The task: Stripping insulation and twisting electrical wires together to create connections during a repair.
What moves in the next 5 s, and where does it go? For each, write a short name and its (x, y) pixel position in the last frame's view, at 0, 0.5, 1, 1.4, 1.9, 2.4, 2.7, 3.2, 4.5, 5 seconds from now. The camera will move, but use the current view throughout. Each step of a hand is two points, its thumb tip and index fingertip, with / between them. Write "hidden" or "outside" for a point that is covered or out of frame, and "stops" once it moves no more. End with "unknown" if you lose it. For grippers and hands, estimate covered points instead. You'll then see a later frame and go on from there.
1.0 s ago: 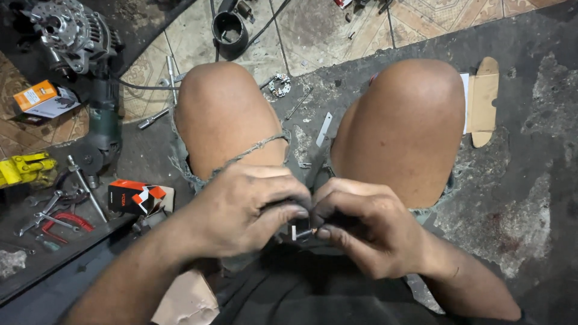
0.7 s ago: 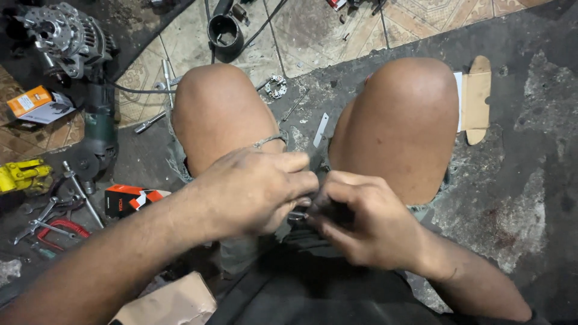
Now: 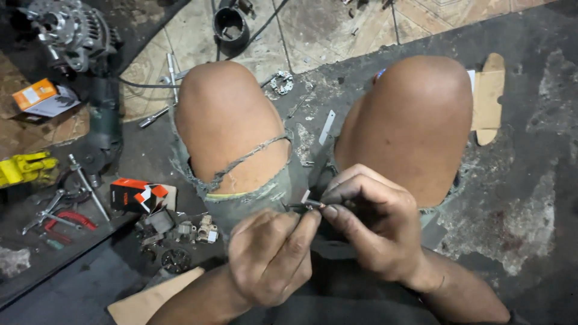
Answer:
small black electrical part with copper-tipped wires: (314, 205) (323, 228) (323, 212) (322, 199) (325, 200) (326, 199) (320, 202) (331, 197) (325, 210) (317, 191)
left hand: (312, 235)/(316, 210) (315, 229)/(316, 221) (331, 222)/(329, 216) (267, 202)/(271, 190) (317, 218)/(307, 197) (317, 215)/(319, 206) (324, 221)/(328, 203) (326, 219)/(335, 201) (313, 219)/(325, 206) (303, 207)/(313, 174)
right hand: (330, 213)/(327, 212) (336, 230)/(331, 229) (325, 242)/(319, 227) (332, 211)/(331, 199) (328, 209)/(327, 194) (332, 210)/(334, 195) (328, 210)/(328, 198) (336, 211)/(339, 194) (334, 224)/(339, 219) (331, 207)/(331, 192)

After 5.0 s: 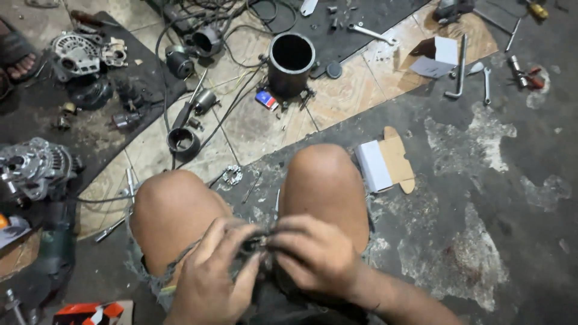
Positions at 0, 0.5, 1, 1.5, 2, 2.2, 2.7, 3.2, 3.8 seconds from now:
small black electrical part with copper-tipped wires: (263, 242) (275, 231) (267, 239) (274, 234) (271, 242) (270, 244) (271, 241) (269, 244) (276, 250)
left hand: (255, 260)/(258, 228) (260, 244)/(262, 225) (259, 246)/(260, 233) (255, 249)/(258, 228) (262, 253)/(261, 237) (262, 252)/(262, 241) (260, 250)/(259, 236) (262, 249)/(260, 238) (261, 264)/(263, 246)
right hand: (277, 253)/(272, 239) (285, 245)/(278, 229) (276, 253)/(274, 236) (275, 249)/(272, 230) (284, 247)/(277, 245) (286, 250)/(278, 248) (283, 247)/(273, 237) (280, 252)/(272, 239) (290, 258)/(285, 238)

